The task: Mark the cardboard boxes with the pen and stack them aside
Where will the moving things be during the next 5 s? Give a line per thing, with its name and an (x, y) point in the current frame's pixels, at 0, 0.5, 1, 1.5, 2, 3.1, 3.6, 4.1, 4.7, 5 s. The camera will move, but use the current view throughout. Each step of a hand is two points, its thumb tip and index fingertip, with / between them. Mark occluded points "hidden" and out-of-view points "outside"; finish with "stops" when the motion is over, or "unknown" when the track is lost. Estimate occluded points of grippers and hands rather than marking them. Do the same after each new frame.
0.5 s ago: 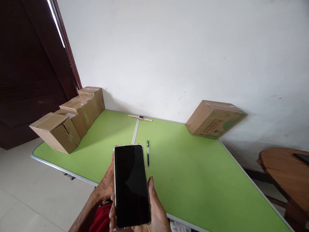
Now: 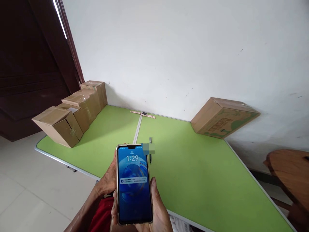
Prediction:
small plain cardboard box: hidden (123, 197) (128, 192) (125, 190) (123, 194) (84, 151) outside (34, 136) stops
smartphone in clear case: (134, 184) (147, 181) (174, 164) (173, 167) (170, 169) hidden hidden hidden (168, 170) (168, 170)
right hand: (153, 175)/(119, 186) (165, 176)/(136, 178) (182, 161)/(173, 162) (179, 164)/(175, 165) (178, 175)/(176, 176) (102, 167)/(107, 152) (52, 163)/(56, 147) (77, 177)/(78, 178) (125, 166)/(123, 167) (214, 157)/(206, 157)

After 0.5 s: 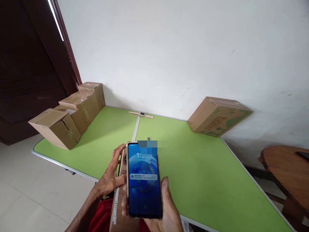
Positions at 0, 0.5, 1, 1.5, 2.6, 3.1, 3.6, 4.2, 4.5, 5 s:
small plain cardboard box: (121, 197) (126, 191) (122, 189) (120, 193) (76, 154) outside (19, 140) (26, 141) stops
smartphone in clear case: (144, 180) (172, 163) (171, 165) (168, 168) hidden hidden hidden (167, 169) stops
left hand: (130, 175)/(125, 146) (129, 169)/(125, 145) (127, 169)/(123, 145) (126, 169)/(123, 145) (89, 166)/(69, 152) (37, 175)/(16, 187) (56, 145)/(33, 153) (54, 153)/(20, 161) (120, 146)/(98, 129) (184, 132)/(180, 121)
right hand: (162, 175)/(134, 178) (179, 160)/(170, 161) (176, 162)/(173, 164) (176, 173)/(174, 175) (100, 168)/(105, 153) (49, 166)/(53, 149) (75, 179)/(76, 180) (123, 166)/(121, 168) (209, 155)/(203, 155) (249, 122)/(246, 122)

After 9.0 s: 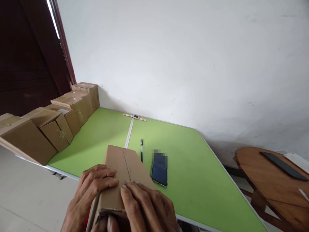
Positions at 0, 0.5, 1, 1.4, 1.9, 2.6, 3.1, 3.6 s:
black and clear pen: (141, 151) (141, 151) (149, 143) (197, 169) (189, 178) (208, 149) (155, 143) (141, 142)
large cardboard box with green print: (125, 184) (133, 194) (130, 184) (135, 189) (134, 192) (135, 190) (128, 180) (127, 184)
left hand: (109, 210)/(117, 184) (115, 178)/(121, 171) (121, 163)/(123, 145) (129, 160)/(130, 142) (133, 172)/(132, 143) (127, 174)/(127, 147) (115, 162)/(115, 143) (114, 162)/(115, 143)

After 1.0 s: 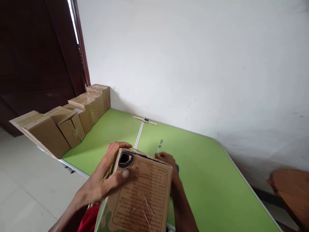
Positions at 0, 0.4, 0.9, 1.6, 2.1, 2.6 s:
black and clear pen: (159, 150) (221, 203) (210, 209) hidden (162, 152) (150, 148)
smartphone in clear case: (177, 169) (177, 169) (177, 169) (177, 169) (177, 169) (186, 181)
large cardboard box with green print: (138, 193) (142, 200) (142, 202) (143, 201) (135, 188) (134, 192)
left hand: (129, 169)/(132, 150) (138, 168)/(139, 147) (142, 181)/(142, 149) (134, 182)/(136, 153) (123, 167)/(124, 147) (122, 167)/(124, 147)
right hand: (165, 147)/(164, 157) (196, 178)/(190, 174) (168, 183)/(165, 178) (204, 151)/(198, 152) unknown

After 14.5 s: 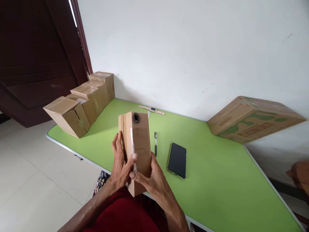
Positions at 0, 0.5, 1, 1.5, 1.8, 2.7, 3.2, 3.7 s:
small plain cardboard box: (136, 151) (147, 162) (140, 183) (137, 187) (135, 185) (136, 183) (136, 185) (136, 186)
black and clear pen: (155, 144) (155, 144) (155, 144) (155, 144) (155, 144) (155, 141) (175, 154) (169, 160)
left hand: (134, 150)/(122, 131) (122, 151)/(120, 135) (141, 170)/(126, 132) (136, 158)/(134, 141) (140, 148)/(143, 144) (138, 151)/(141, 147) (143, 161)/(142, 145) (143, 161)/(141, 144)
right hand: (132, 170)/(140, 149) (155, 178)/(161, 156) (146, 195)/(158, 170) (146, 153)/(149, 151) (142, 151)/(147, 151) (152, 139)/(156, 146) (159, 150)/(158, 151) (149, 155)/(147, 153)

